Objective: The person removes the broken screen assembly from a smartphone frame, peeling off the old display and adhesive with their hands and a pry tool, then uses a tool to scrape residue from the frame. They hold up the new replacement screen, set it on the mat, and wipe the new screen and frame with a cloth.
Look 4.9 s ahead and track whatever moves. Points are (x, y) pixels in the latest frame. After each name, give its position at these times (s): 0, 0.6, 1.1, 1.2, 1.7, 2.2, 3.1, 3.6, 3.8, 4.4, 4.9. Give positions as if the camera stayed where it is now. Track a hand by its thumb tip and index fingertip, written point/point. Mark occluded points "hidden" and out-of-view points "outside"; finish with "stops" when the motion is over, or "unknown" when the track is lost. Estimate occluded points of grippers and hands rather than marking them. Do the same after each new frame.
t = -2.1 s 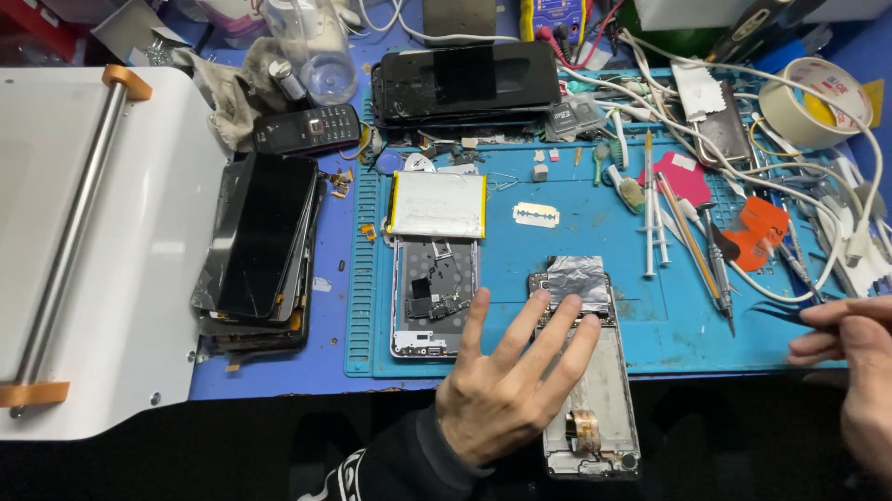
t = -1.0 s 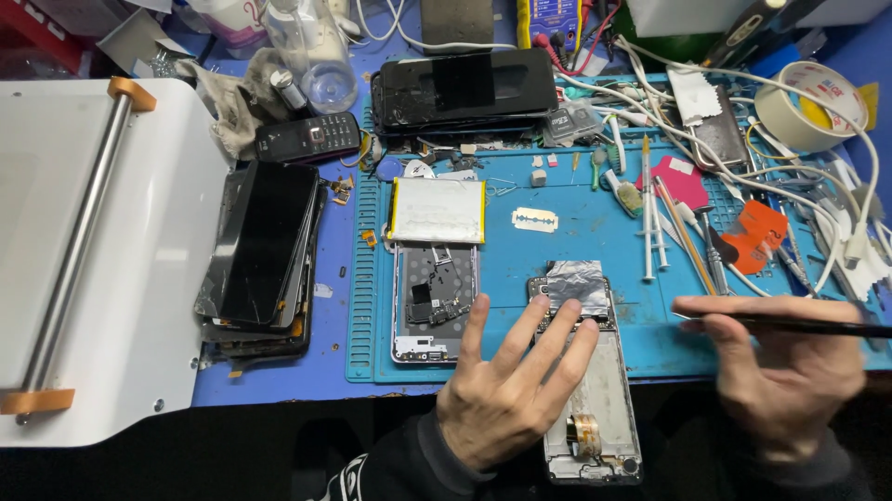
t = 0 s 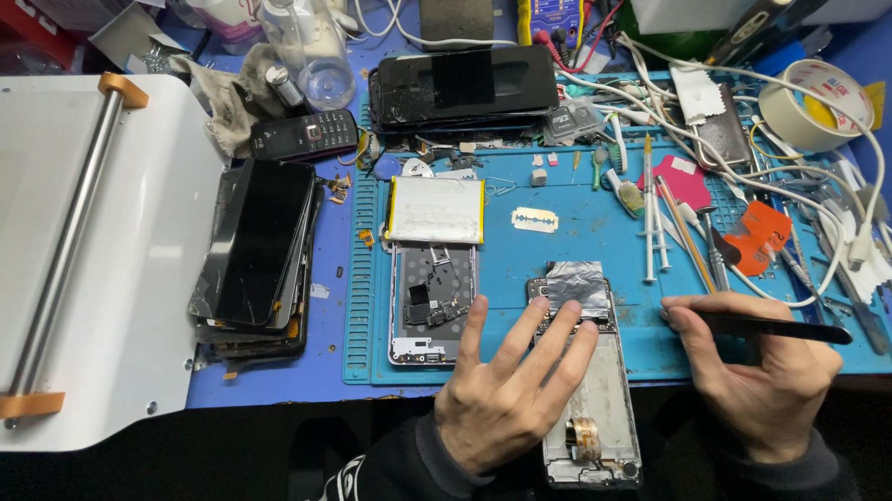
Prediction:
opened smartphone frame with black film flap: (583, 379) (583, 379) (583, 381) (582, 381) (568, 384) (560, 371) (555, 364) (555, 367) (555, 366) (557, 363) (562, 362)
black curved tweezers: (760, 326) (756, 331) (753, 334) (752, 335) (731, 342) (698, 331) (687, 377) (682, 394) (680, 405) (681, 406) (691, 413)
left hand: (575, 364)/(588, 326) (573, 365)/(585, 327) (573, 366)/(585, 328) (573, 367)/(585, 330) (550, 372)/(571, 334) (561, 357)/(563, 336) (550, 353)/(551, 346) (553, 357)/(553, 345) (552, 356)/(552, 343) (542, 359)/(549, 352) (542, 366)/(541, 369)
right hand: (676, 305)/(702, 297) (673, 310)/(694, 298) (670, 313)/(691, 303) (670, 314)/(690, 302) (666, 319)/(699, 301) (643, 329)/(674, 313) (634, 355)/(669, 356) (620, 360)/(652, 357) (623, 371)/(645, 363) (627, 375)/(645, 358) (621, 370)/(644, 355)

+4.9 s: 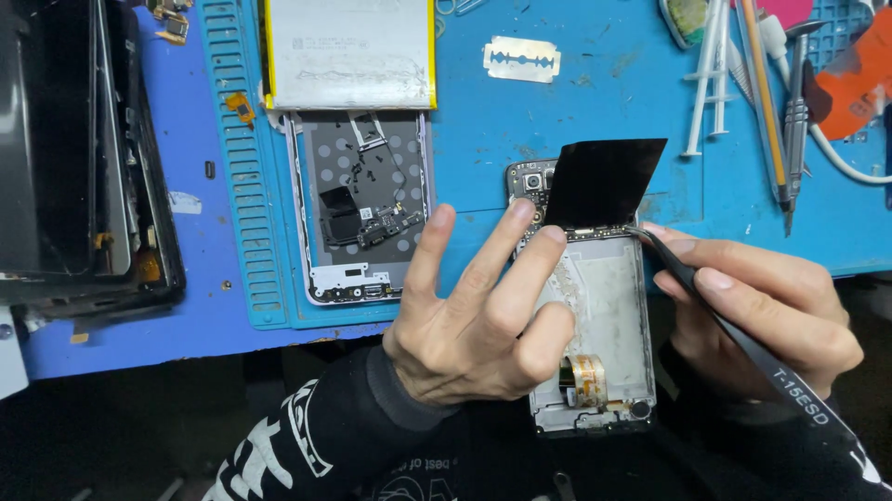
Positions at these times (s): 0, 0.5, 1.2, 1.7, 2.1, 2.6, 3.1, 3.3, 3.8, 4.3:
opened smartphone frame with black film flap: (583, 289) (585, 292) (577, 314) (580, 328) stops
black curved tweezers: (761, 355) (745, 354) (837, 247) (819, 221) (815, 225) (816, 228) (807, 226) (808, 225) (805, 222) (803, 236)
left hand: (550, 287)/(548, 306) (541, 291)/(546, 305) (590, 306)/(618, 291) (588, 312)/(601, 301) (579, 309)/(594, 297) (571, 312)/(599, 297) (582, 312)/(599, 297) (586, 313)/(610, 295) (585, 313)/(616, 295) (580, 300)/(597, 285)
right hand: (664, 270)/(713, 265) (660, 265)/(712, 275) (779, 236)/(795, 240) (753, 208)/(809, 199) (739, 212)/(794, 210) (744, 218)/(795, 213) (737, 216)/(794, 215) (737, 214)/(787, 213) (746, 212)/(791, 209) (725, 221)/(775, 226)

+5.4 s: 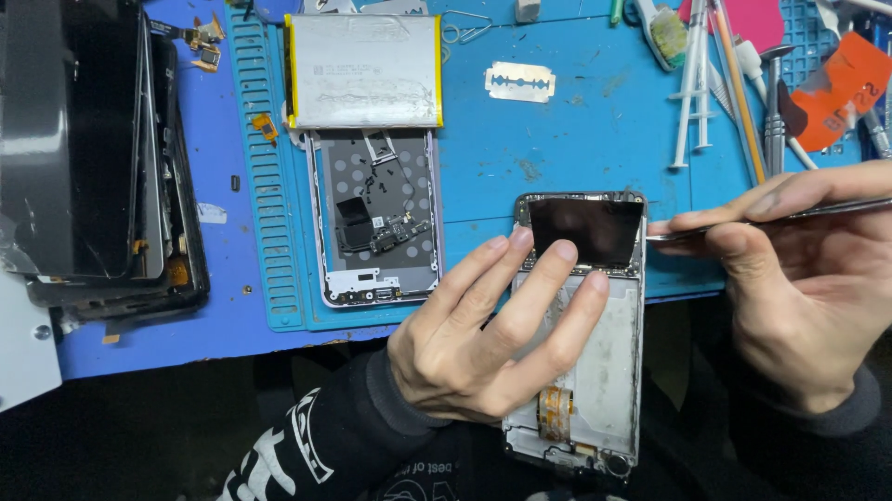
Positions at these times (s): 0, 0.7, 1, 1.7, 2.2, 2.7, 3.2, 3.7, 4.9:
opened smartphone frame with black film flap: (577, 324) (585, 308) (588, 315) (613, 350) (641, 372) (634, 332) (615, 286) (626, 282) (624, 271)
black curved tweezers: (789, 217) (804, 259) (802, 264) (854, 237) (877, 251) (822, 211) (780, 215) (811, 213) (889, 156)
left hand: (579, 301)/(601, 279) (561, 294)/(567, 265) (551, 290)/(551, 267) (581, 322)/(594, 261) (593, 334)/(531, 214) (626, 319)/(524, 123) (625, 319)/(556, 164) (596, 287)/(542, 190) (603, 296)/(668, 257)
right hand: (725, 210)/(768, 211) (771, 260)/(790, 243) (745, 255)/(781, 254) (740, 244)/(785, 215) (854, 252)/(859, 223) outside/(794, 214) (780, 224)/(791, 211) (808, 219)/(797, 194) outside/(820, 147)

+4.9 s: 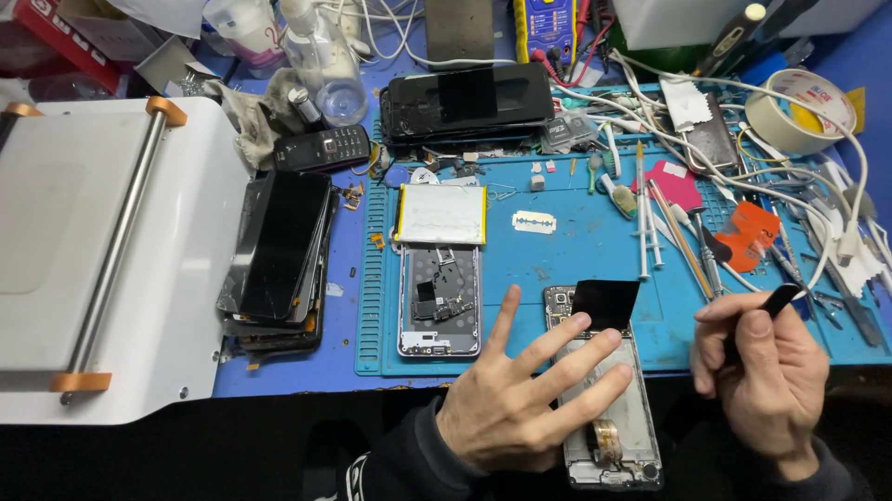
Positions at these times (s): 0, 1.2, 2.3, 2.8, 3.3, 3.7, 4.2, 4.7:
opened smartphone frame with black film flap: (601, 383) (581, 332) (566, 337) (561, 338) (569, 342) (567, 341) (566, 342) (577, 356)
black curved tweezers: (753, 317) (732, 331) (654, 321) (642, 318) (642, 370) (654, 378) (673, 370) (693, 325)
left hand: (591, 406)/(625, 369) (614, 425)/(624, 412) (604, 425)/(613, 375) (586, 406)/(599, 384) (588, 413)/(605, 383) (594, 408)/(606, 378) (597, 407)/(606, 383) (623, 491)/(620, 397)
right hand: (758, 317)/(715, 313) (728, 317)/(689, 316) (603, 326)/(612, 294) (599, 310)/(608, 298) (623, 370)/(608, 340) (625, 389)/(614, 353) (630, 375)/(638, 357) (677, 312)/(698, 271)

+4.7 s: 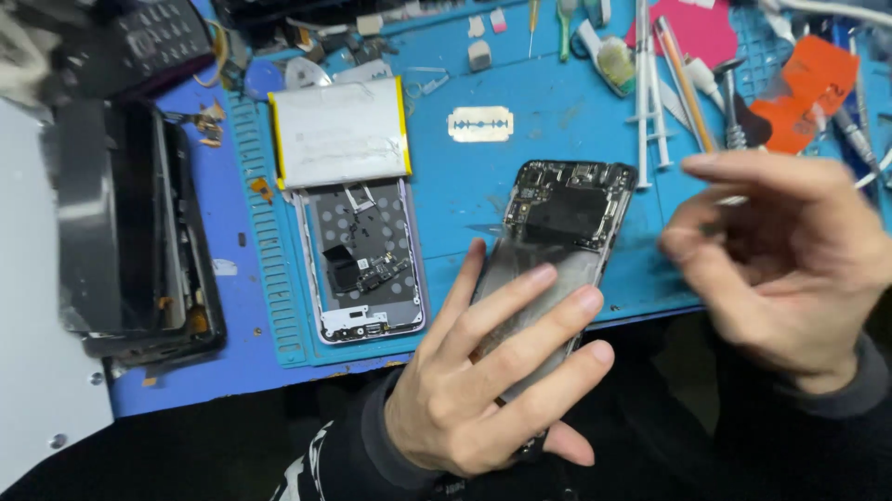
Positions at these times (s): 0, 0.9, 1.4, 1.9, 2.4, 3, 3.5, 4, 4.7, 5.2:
opened smartphone frame with black film flap: (544, 289) (721, 221) (651, 258) (658, 271) (670, 245) (692, 256) (695, 260) stops
black curved tweezers: (718, 230) (855, 361) (784, 413) outside outside outside outside outside outside outside
left hand: (598, 459)/(600, 347) (717, 366)/(605, 176) (710, 333)/(539, 67) (750, 345)/(546, 102) (776, 307)/(604, 117) (766, 313)/(622, 120) (769, 316)/(626, 126) (765, 325)/(630, 133) (777, 331)/(639, 135) (780, 333)/(633, 136)
right hand: (695, 210)/(739, 141) (808, 277)/(841, 231) (740, 344)/(724, 320) outside outside outside outside outside outside outside

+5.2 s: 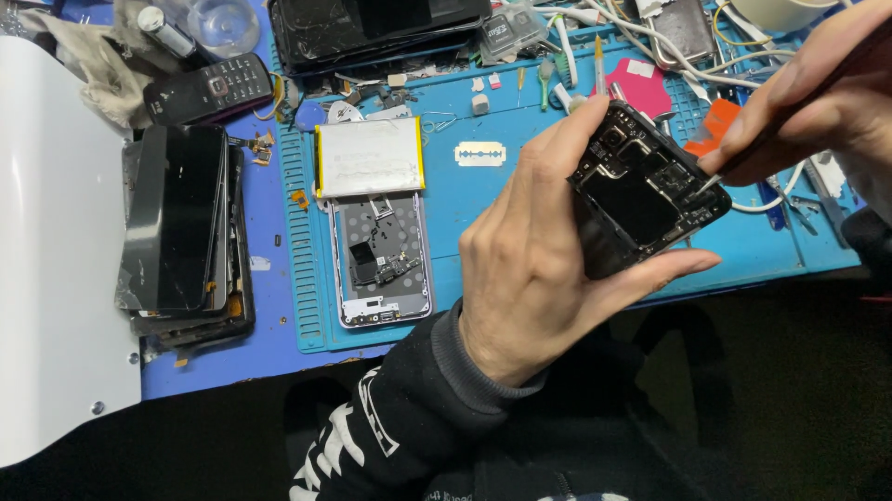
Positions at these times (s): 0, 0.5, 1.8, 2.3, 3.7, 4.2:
opened smartphone frame with black film flap: (634, 202) (618, 190) (601, 274) (552, 324) (538, 328) (539, 327)
black curved tweezers: (800, 103) (823, 180) (712, 263) (649, 308) (665, 318) (673, 334)
left hand: (699, 265)/(583, 116) (677, 234)/(559, 108) (591, 405)/(357, 223) (558, 362)/(580, 320) (531, 320)/(536, 287) (535, 320)/(537, 287)
right hand: (795, 107)/(793, 82) (854, 187)/(802, 176) (650, 316)/(692, 303) (619, 357)/(639, 341) (631, 302)/(654, 306) (633, 304)/(643, 318)

